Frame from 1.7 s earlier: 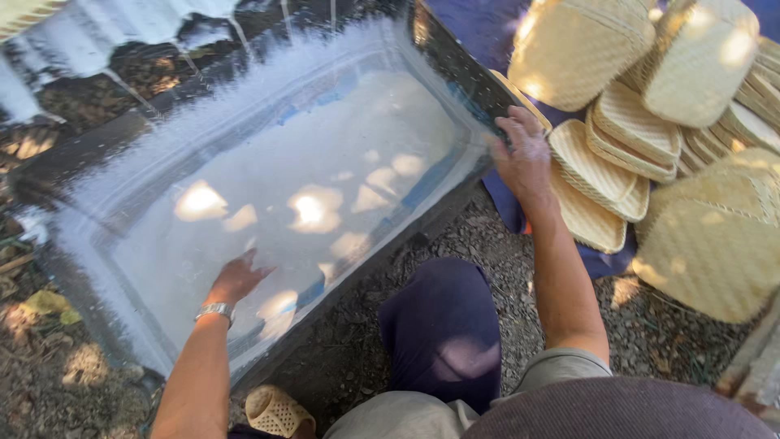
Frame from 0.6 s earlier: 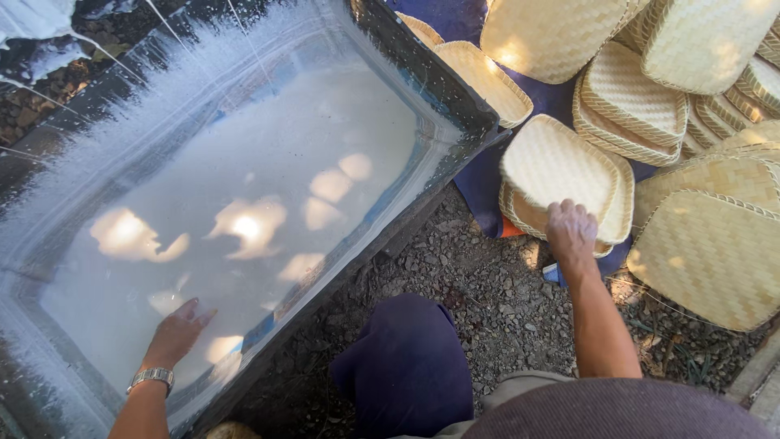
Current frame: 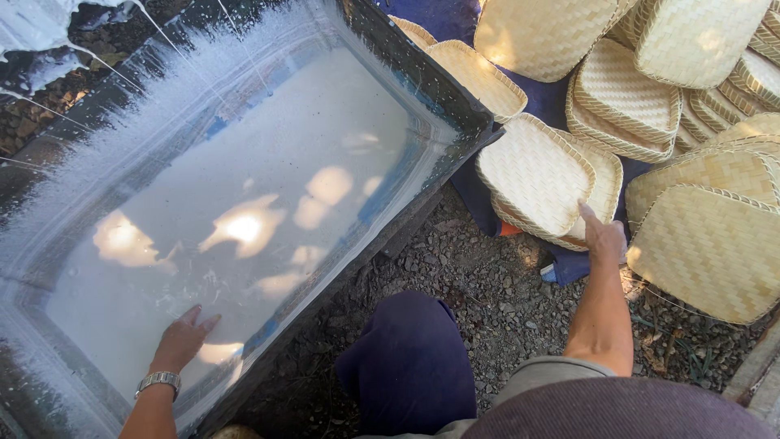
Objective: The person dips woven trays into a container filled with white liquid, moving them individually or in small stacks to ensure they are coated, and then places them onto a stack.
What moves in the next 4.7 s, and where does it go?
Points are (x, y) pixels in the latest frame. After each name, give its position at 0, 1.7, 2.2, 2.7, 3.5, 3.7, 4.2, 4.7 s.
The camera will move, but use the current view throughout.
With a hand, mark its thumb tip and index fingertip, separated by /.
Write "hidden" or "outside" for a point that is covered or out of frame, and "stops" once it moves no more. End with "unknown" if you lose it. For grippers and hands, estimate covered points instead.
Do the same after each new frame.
square woven bamboo tray: (535, 173) (297, 192) (166, 292) (241, 266) (226, 274) (233, 273) (224, 277) (237, 244)
square woven bamboo tray: (568, 189) (320, 126) (217, 240) (262, 236) (252, 269) (263, 269) (249, 273) (255, 240)
nested woven bamboo trays: (551, 210) (323, 106) (228, 223) (273, 237) (260, 275) (274, 273) (259, 275) (261, 246)
left hand: (217, 319)/(196, 307) (217, 293)/(214, 292) (203, 304)/(197, 305) (188, 307)/(181, 312) (149, 270)/(191, 281) (164, 282)/(196, 286) (172, 289)/(183, 288) (212, 279)/(161, 269)
right hand: (578, 207)/(612, 231) (374, 163)/(381, 109) (240, 244)/(207, 217) (291, 218)/(300, 211) (286, 227)/(302, 255) (290, 232)/(311, 249) (287, 236)/(313, 234) (303, 198)/(303, 201)

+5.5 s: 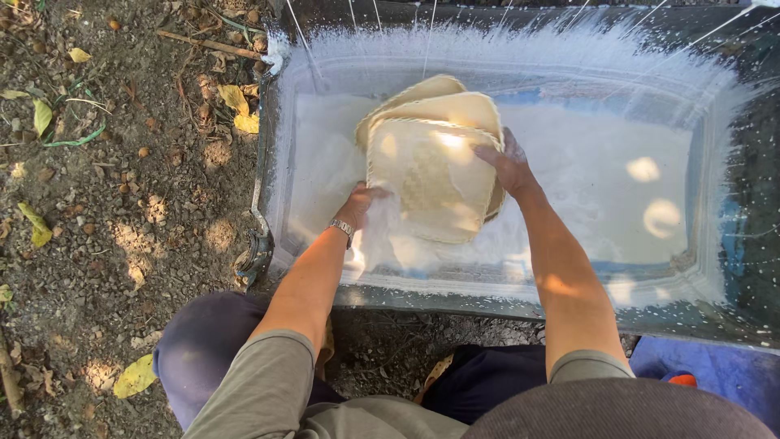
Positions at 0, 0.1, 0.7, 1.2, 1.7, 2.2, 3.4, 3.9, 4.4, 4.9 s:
square woven bamboo tray: (431, 178) (443, 178) (463, 194) (438, 191) (422, 185) (413, 175) (452, 170) (407, 135) (424, 154) (472, 101)
square woven bamboo tray: (436, 155) (455, 161) (471, 185) (446, 182) (432, 174) (424, 166) (422, 163) (417, 182) stops
nested woven bamboo trays: (417, 132) (429, 143) (467, 191) (440, 189) (421, 191) (414, 193) (426, 214) stops
left hand: (387, 187)/(386, 179) (387, 178)/(390, 180) (411, 174)/(400, 172) (386, 176)/(379, 191) (366, 182)/(355, 184) (359, 166)/(354, 169) (403, 172)/(404, 164) (370, 167)/(367, 163) (379, 183)/(352, 165) (369, 175)/(358, 168)
right hand: (478, 151)/(486, 132) (492, 161)/(491, 148) (504, 177)/(526, 187) (482, 168)/(488, 177) (467, 170)/(469, 156) (526, 167)/(519, 173) (503, 167)/(512, 159) (457, 142)/(470, 125) (468, 166)/(469, 158) (526, 106)/(524, 103)

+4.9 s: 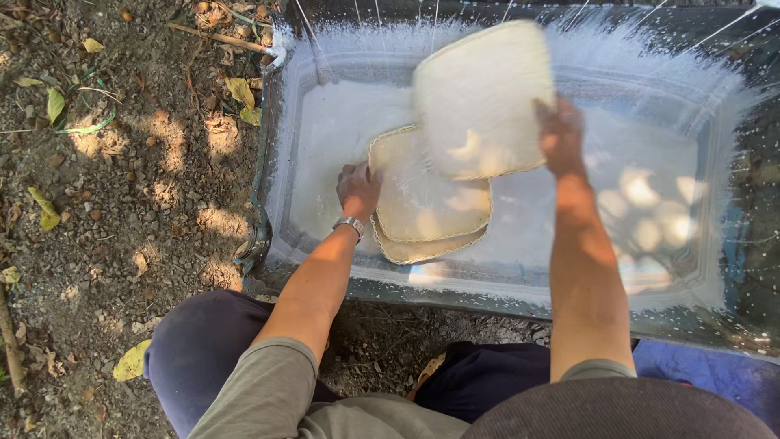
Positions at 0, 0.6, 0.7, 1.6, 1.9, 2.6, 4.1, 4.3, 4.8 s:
square woven bamboo tray: (485, 101) (603, 132) (608, 132) (658, 117) (671, 120) (712, 105) (444, 144) (449, 185) (444, 176)
square woven bamboo tray: (429, 185) (449, 186) (450, 188) (425, 115) (474, 144) (533, 198) (437, 150) (443, 191) (439, 182)
left hand: (378, 173)/(367, 165) (397, 177)/(387, 170) (395, 174)/(389, 164) (391, 107)/(380, 86) (430, 126)/(425, 109) (493, 163)/(488, 170) (396, 141)/(388, 134) (408, 169)/(388, 150) (398, 151)/(370, 140)
right hand: (541, 108)/(539, 106) (646, 152)/(649, 144) (650, 150)/(654, 142) (702, 145)/(713, 129) (723, 142)/(741, 120) (769, 136)/outside (484, 170)/(483, 157) (488, 194)/(513, 186) (483, 162)/(487, 169)

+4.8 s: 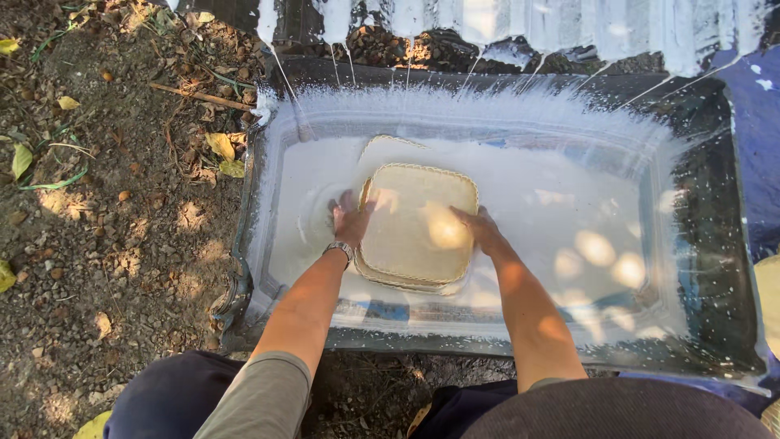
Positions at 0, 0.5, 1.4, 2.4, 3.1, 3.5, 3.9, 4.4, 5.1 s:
square woven bamboo tray: (418, 223) (419, 196) (435, 198) (484, 264) (458, 252) (434, 249) (451, 300) (694, 173) hidden
square woven bamboo tray: (413, 229) (412, 210) (426, 182) (464, 233) (453, 234) (433, 233) (461, 280) (736, 135) hidden
nested woven bamboo trays: (411, 237) (414, 216) (422, 162) (479, 212) (459, 217) (430, 212) (468, 246) outside hidden
left hand: (373, 200)/(346, 190) (372, 199)/(366, 207) (383, 211)/(370, 182) (392, 202)/(387, 184) (392, 238)/(384, 191) (378, 231)/(375, 208) (381, 262)/(388, 214) (368, 263)/(374, 228) (376, 237)/(383, 217)
right hand: (454, 210)/(459, 215) (461, 183)/(455, 181) (473, 204)/(475, 184) (556, 276)/(587, 251) (512, 259)/(529, 237) (498, 275)/(515, 244) (546, 316)/(547, 278) outside (484, 231)/(485, 209)

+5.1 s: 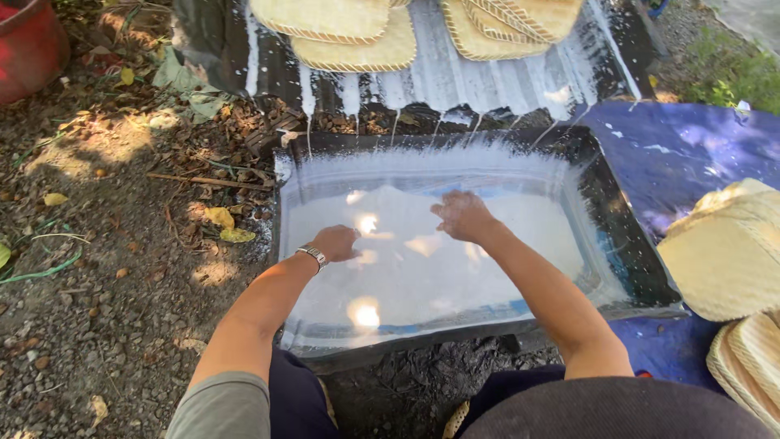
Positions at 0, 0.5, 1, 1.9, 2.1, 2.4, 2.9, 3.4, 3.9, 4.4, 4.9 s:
pair of small woven bamboo trays: hidden (668, 258) (668, 258) (668, 258) (661, 239) (679, 226) (606, 222) (615, 230) (665, 227) (561, 209) (410, 239)
left hand: (355, 252)/(358, 237) (363, 269)/(370, 233) (338, 257)/(348, 222) (321, 262)/(329, 237) (324, 262)/(330, 237) (321, 264)/(325, 241) (317, 262)/(322, 237) (312, 265)/(316, 241) (332, 257)/(335, 233) (362, 260)/(366, 236) (372, 256)/(374, 229)
right hand: (443, 227)/(440, 211) (439, 249)/(441, 225) (435, 240)/(437, 213) (634, 303)/(664, 284) (625, 285)/(636, 271) (673, 267)/(676, 264) (650, 254)/(644, 257) (630, 258)/(614, 257) (689, 273)/(680, 263) (606, 226)/(609, 199) (462, 246)/(471, 223)

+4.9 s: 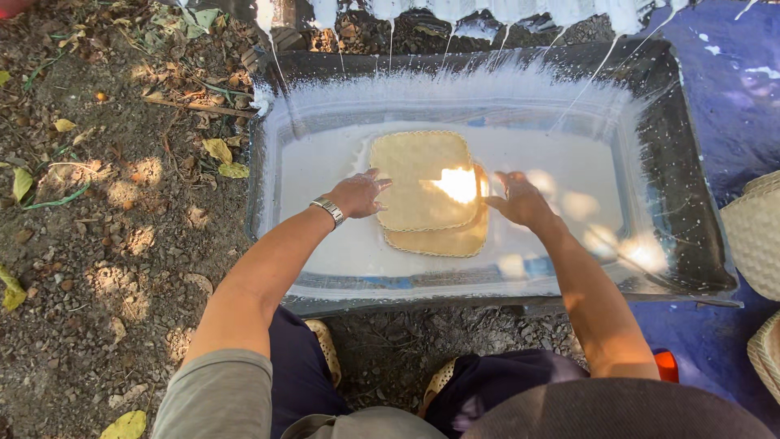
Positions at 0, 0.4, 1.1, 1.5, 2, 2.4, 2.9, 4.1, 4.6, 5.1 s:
pair of small woven bamboo trays: (428, 190) (401, 187) (421, 194) (440, 211) (423, 187) (446, 162) (442, 165) (481, 156) (534, 128) hidden
left hand: (384, 208)/(389, 177) (367, 190)/(340, 170) (383, 202)/(368, 174) (389, 215)/(388, 206) (363, 179)/(377, 182) (397, 156)/(389, 142) (398, 144)/(385, 149) (363, 205)/(358, 188) (362, 213)/(357, 197) (360, 210)/(354, 194)
right hand: (490, 200)/(504, 170) (468, 215)/(473, 184) (448, 222)/(466, 212) (477, 188)/(490, 186) (467, 179)/(465, 163) (472, 188)/(472, 179) (484, 169)/(479, 154) (525, 161)/(519, 125) (625, 137)/(615, 100) outside

